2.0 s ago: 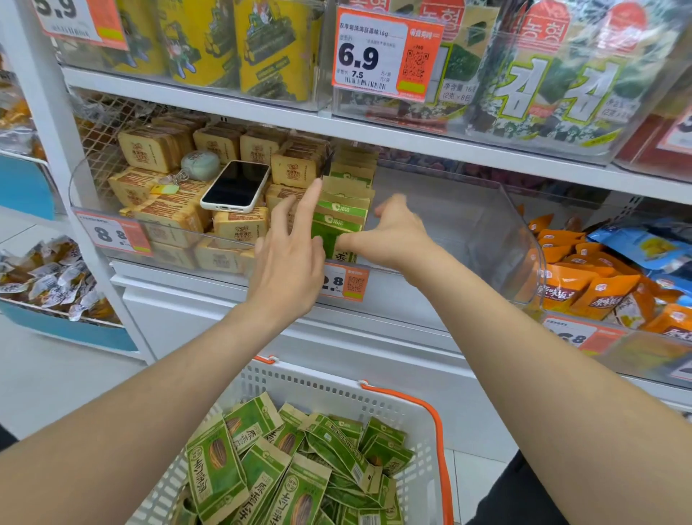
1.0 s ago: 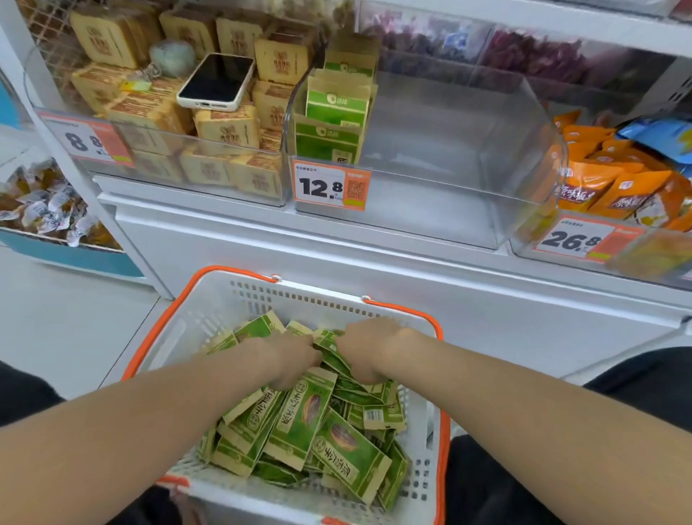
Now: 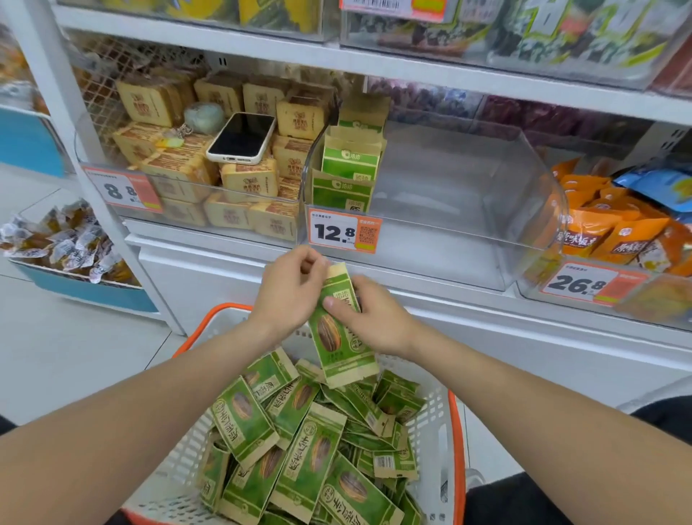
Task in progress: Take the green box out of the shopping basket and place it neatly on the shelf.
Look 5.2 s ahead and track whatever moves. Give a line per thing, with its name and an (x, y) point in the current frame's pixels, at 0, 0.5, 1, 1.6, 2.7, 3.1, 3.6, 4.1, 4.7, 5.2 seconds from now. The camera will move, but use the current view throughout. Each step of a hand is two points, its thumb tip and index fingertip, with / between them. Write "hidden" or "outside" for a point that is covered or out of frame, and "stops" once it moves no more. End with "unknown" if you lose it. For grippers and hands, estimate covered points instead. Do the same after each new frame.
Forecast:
green sunflower seed box: (341, 328) (421, 147) (385, 145) (364, 175) (346, 172) (349, 174) (361, 172) (358, 173) (348, 177) (349, 179)
left hand: (323, 260)/(326, 272) (310, 191)/(331, 181) (330, 220)/(332, 194) (345, 222)/(318, 156) (374, 194)/(303, 133) (370, 199)/(321, 141) (370, 198)/(338, 127) (369, 196)/(337, 128) (369, 197)/(309, 132) (370, 196)/(314, 135)
right hand: (324, 298)/(331, 299) (411, 142)/(443, 123) (383, 148)/(400, 126) (353, 186)/(381, 184) (369, 181)/(367, 177) (377, 220)/(356, 183) (384, 128)/(346, 149) (373, 107)/(372, 107) (380, 109)/(381, 105) (388, 154)/(387, 145)

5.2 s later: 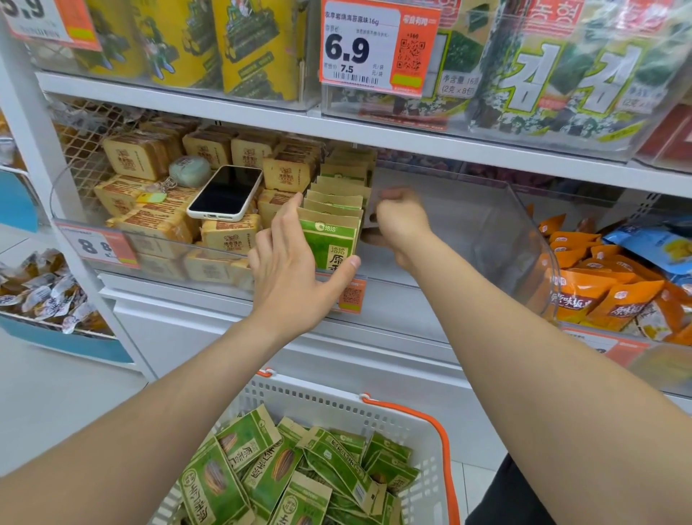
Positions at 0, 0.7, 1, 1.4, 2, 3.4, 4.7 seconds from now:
green sunflower seed box: (301, 504) (301, 504) (301, 504) (301, 504) (301, 504) (336, 434) (325, 240)
left hand: (355, 256)/(296, 195) (353, 258)/(297, 198) (353, 255)/(298, 198) (306, 257)/(295, 202) (314, 366)/(313, 364) (322, 430)/(317, 431) (291, 202)/(309, 202)
right hand: (375, 209)/(374, 198) (362, 213)/(356, 197) (350, 243)/(352, 217) (334, 269)/(332, 234) (333, 315)/(351, 317) (351, 412)/(369, 407) (330, 243)/(353, 228)

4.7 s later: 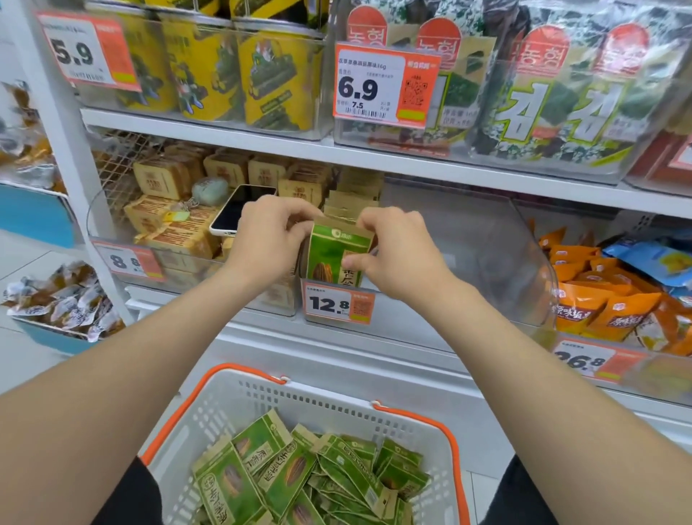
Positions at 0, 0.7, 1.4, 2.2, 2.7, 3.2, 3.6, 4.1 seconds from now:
green sunflower seed box: (337, 257) (338, 264) (353, 265) (335, 264) stops
green sunflower seed box: (403, 476) (403, 476) (403, 476) (403, 476) (395, 473) (370, 463) (371, 387) (414, 283)
left hand: (305, 221)/(322, 221) (334, 198)/(315, 209) (339, 221)/(346, 203) (368, 389)/(365, 380) (368, 459)/(366, 451) (357, 425)/(358, 403) (386, 330)/(372, 368) (367, 238)/(375, 264)
right hand: (342, 259)/(363, 245) (351, 254)/(364, 238) (368, 203)/(346, 197) (394, 407)/(398, 417) (433, 512)/(422, 503) (401, 417)/(388, 418) (422, 355)/(428, 343) (449, 262)/(438, 293)

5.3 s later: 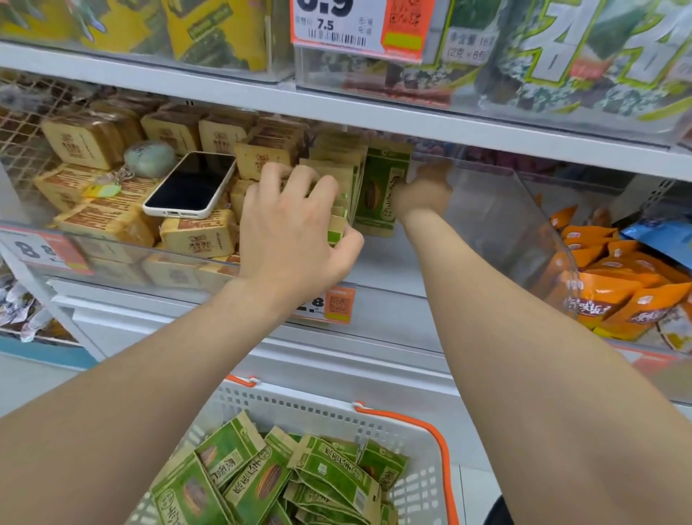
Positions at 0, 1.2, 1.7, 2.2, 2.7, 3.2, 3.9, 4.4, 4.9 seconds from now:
green sunflower seed box: (382, 192) (371, 273) (371, 273) (371, 273) (371, 273) (371, 273) (371, 273) (381, 233) (394, 178)
green sunflower seed box: outside outside outside outside (322, 468) (369, 271) (377, 236) (382, 226) (398, 176)
left hand: (341, 224)/(324, 204) outside/(291, 507) outside (278, 508)/(287, 510) (317, 447)/(305, 437) (326, 250)/(343, 290) (351, 262)/(329, 197) (349, 257)/(325, 200) (350, 253)/(323, 203)
right hand: (406, 180)/(436, 166) outside outside outside (329, 444)/(334, 429) (376, 275)/(361, 279) (381, 231)/(383, 228) (377, 234)/(377, 231) (392, 181)/(409, 163)

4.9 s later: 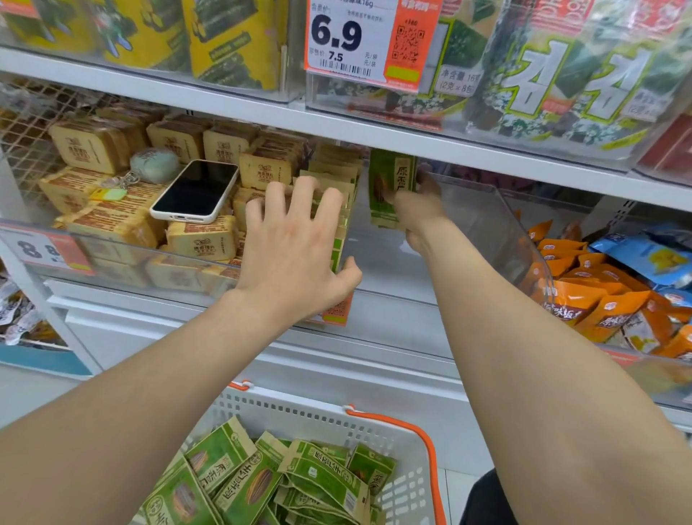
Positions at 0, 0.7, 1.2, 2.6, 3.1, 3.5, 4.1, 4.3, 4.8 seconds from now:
green sunflower seed box: (389, 191) (376, 201) (377, 205) (380, 189) stops
green sunflower seed box: (391, 189) (376, 205) (377, 210) (380, 205) stops
green sunflower seed box: outside outside outside outside outside outside (359, 450) (357, 418) (377, 325)
left hand: (349, 259)/(324, 211) (351, 260)/(325, 210) (351, 261)/(327, 209) (335, 471)/(327, 464) outside outside (356, 453)/(354, 438) (347, 397)/(354, 392) (336, 253)/(361, 293)
right hand: (386, 193)/(401, 178) (374, 201)/(394, 200) (357, 209)/(385, 214) (365, 397)/(367, 388) outside outside (401, 392)/(381, 395) (405, 380)/(399, 386) (385, 290)/(377, 284)

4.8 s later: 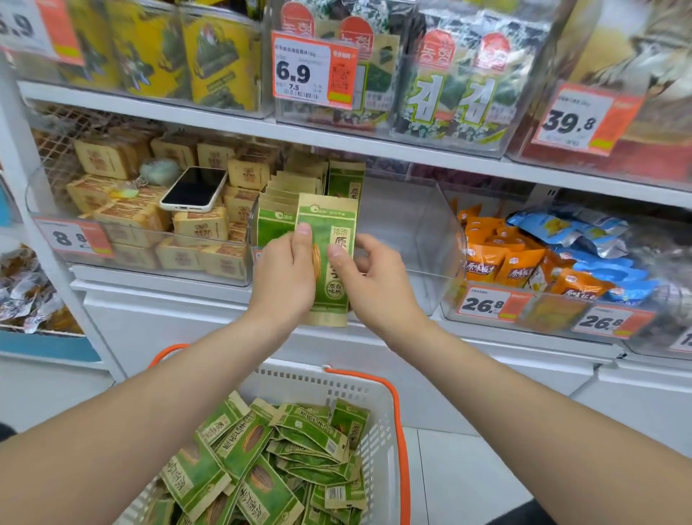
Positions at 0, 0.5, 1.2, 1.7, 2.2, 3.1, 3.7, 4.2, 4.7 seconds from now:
green sunflower seed box: (327, 260) (354, 202) (347, 207) (341, 202) (341, 204) (340, 255) stops
green sunflower seed box: (313, 431) (313, 431) (313, 431) (313, 431) (313, 431) (313, 431) (298, 419) (292, 410) (303, 335)
left hand: (301, 220)/(322, 253) (311, 247)/(310, 209) (313, 236)/(305, 211) (312, 237)/(306, 214) (314, 239)/(311, 207) (275, 435)/(270, 431) (260, 420)/(255, 425) (257, 409)/(256, 401) (295, 298)/(284, 305)
right hand: (335, 243)/(331, 243) (355, 206)/(375, 193) (353, 217)/(362, 203) (339, 202)/(368, 194) (339, 210)/(358, 218) (341, 416)/(335, 413) (315, 457)/(291, 433) (316, 420)/(288, 383) (300, 310)/(305, 326)

